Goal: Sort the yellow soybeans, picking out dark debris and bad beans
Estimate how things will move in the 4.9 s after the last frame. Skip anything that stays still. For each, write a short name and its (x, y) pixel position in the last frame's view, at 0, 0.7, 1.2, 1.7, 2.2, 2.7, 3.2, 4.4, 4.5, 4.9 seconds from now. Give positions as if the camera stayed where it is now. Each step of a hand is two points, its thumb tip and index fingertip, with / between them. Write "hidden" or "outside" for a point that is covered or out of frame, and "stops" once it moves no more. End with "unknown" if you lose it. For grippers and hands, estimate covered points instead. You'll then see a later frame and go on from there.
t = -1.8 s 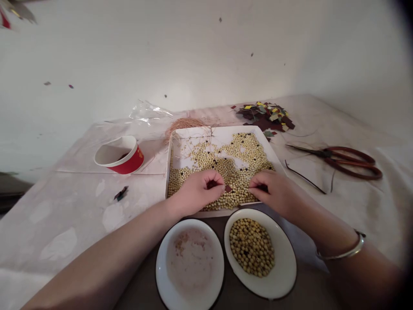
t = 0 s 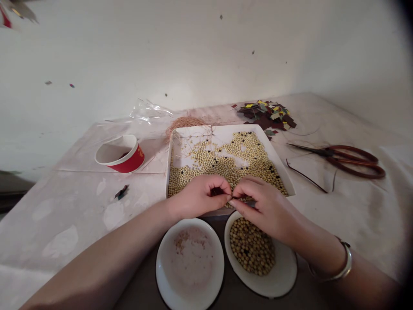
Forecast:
left hand: (230, 199)/(231, 200) (229, 195)/(228, 198) (229, 189)/(224, 193) (227, 189)/(223, 193) (228, 193)/(227, 196) (229, 196)/(229, 198) stops
right hand: (235, 200)/(238, 203) (241, 195)/(234, 196) (249, 197)/(249, 203) (248, 192)/(245, 194) (237, 198)/(237, 202) (237, 198)/(235, 199) (235, 197)/(237, 202) (235, 200)/(237, 202) (235, 198)/(237, 202) (235, 201)/(237, 202)

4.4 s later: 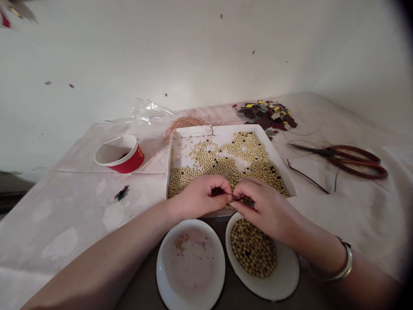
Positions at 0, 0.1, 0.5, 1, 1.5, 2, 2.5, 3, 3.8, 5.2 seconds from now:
small dark brown square scrap: (233, 198) (232, 196) (233, 198) (233, 198) (233, 197) (232, 195) (230, 190) (230, 190) (231, 190) hidden
right hand: (236, 201)/(238, 203) (236, 198)/(239, 203) (236, 202)/(238, 203) (236, 201)/(238, 203) (237, 194)/(239, 203) (240, 198)/(235, 199) (253, 206)/(242, 208) (257, 216)/(248, 223) (250, 193)/(244, 193) (245, 196)/(241, 190)

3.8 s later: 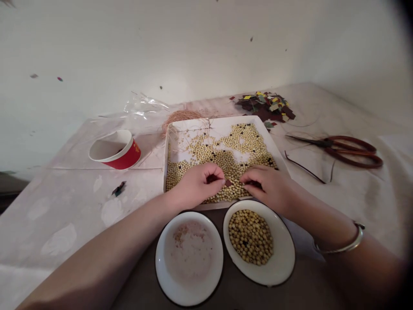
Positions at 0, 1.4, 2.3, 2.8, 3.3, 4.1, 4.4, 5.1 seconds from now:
left hand: (225, 182)/(222, 187) (233, 198)/(237, 195) (230, 186)/(228, 187) (228, 184)/(235, 176) (230, 186)/(235, 179) (230, 185)/(235, 178) (231, 187)/(236, 180) (219, 202)/(210, 207)
right hand: (247, 185)/(241, 186) (241, 188)/(238, 182) (249, 172)/(231, 173) (252, 169)/(229, 171) (260, 166)/(231, 170) (257, 166)/(229, 170) (258, 165)/(228, 170) (249, 177)/(218, 185)

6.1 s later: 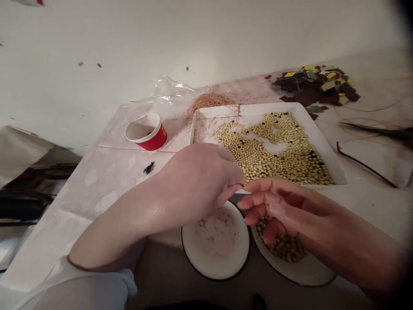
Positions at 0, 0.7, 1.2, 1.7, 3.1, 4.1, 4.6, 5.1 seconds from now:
small dark brown square scrap: hidden (267, 188) (264, 187) (263, 186) hidden (258, 189) stops
left hand: (238, 185)/(230, 195) (226, 160)/(226, 161) (219, 167)/(219, 169) (219, 166)/(217, 169) (262, 193)/(251, 195) (226, 171)/(223, 175) (229, 175)/(226, 178) (238, 172)/(239, 178)
right hand: (262, 199)/(244, 191) (267, 187)/(265, 197) (263, 185)/(261, 193) (261, 185)/(259, 195) (260, 194)/(261, 204) (257, 192)/(258, 202) stops

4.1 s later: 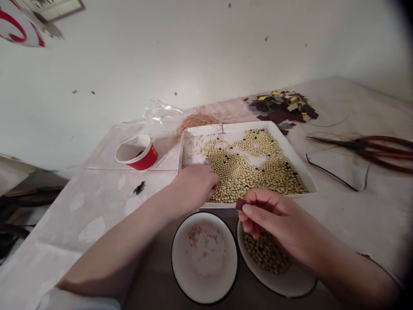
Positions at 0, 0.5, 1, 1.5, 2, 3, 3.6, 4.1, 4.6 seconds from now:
small dark brown square scrap: (241, 204) (240, 204) (239, 204) (250, 194) (261, 183) (255, 186) hidden hidden hidden
left hand: (214, 188)/(212, 191) (217, 191)/(215, 194) (221, 190)/(223, 195) (240, 206)/(235, 208) (260, 236)/(249, 238) (216, 188)/(215, 190) (246, 202)/(247, 209) (245, 199)/(243, 203) (243, 196)/(240, 201)
right hand: (240, 207)/(242, 216) (240, 208)/(242, 219) (239, 207)/(243, 218) (241, 209)/(243, 220) (261, 185)/(266, 194) (254, 186)/(256, 196) (248, 196)/(251, 208) (247, 202)/(250, 214) (246, 201)/(249, 214)

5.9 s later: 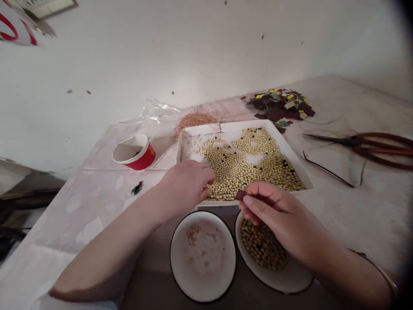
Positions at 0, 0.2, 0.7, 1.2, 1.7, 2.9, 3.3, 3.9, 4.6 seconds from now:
left hand: (208, 187)/(210, 187) (207, 185)/(207, 187) (208, 187)/(208, 190) (234, 200)/(233, 203) (235, 197)/(232, 199) (208, 184)/(206, 187) (210, 187)/(207, 191) (242, 201)/(238, 208) (237, 197)/(235, 203)

